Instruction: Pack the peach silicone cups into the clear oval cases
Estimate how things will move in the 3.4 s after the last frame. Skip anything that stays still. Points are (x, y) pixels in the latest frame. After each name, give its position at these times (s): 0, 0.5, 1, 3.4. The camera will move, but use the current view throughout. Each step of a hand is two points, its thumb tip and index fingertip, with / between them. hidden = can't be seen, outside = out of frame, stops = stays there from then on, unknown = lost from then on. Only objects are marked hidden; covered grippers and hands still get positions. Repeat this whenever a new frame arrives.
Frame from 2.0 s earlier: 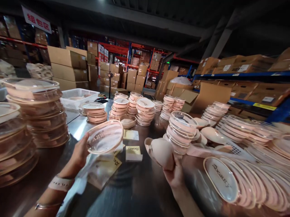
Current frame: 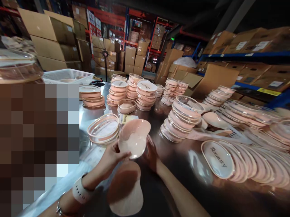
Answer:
joined pair of peach silicone cups: (130, 163) (136, 170) (113, 162) (111, 158)
yellow and white beauty card: (134, 137) (134, 137) (134, 137) (128, 143)
left hand: (134, 151)/(131, 145) (139, 160)/(137, 157) (125, 148)/(124, 149) (118, 145)/(118, 143)

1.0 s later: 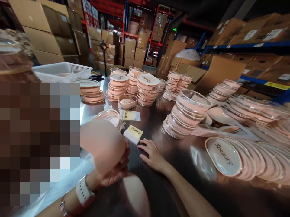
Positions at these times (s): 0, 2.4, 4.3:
joined pair of peach silicone cups: (113, 162) (111, 157) (129, 178)
yellow and white beauty card: (133, 134) (127, 140) hidden
left hand: (126, 147)/(125, 147) (119, 143)/(119, 140) (121, 137)/(137, 142)
right hand: (141, 156)/(137, 147) (138, 154)/(130, 143) unknown

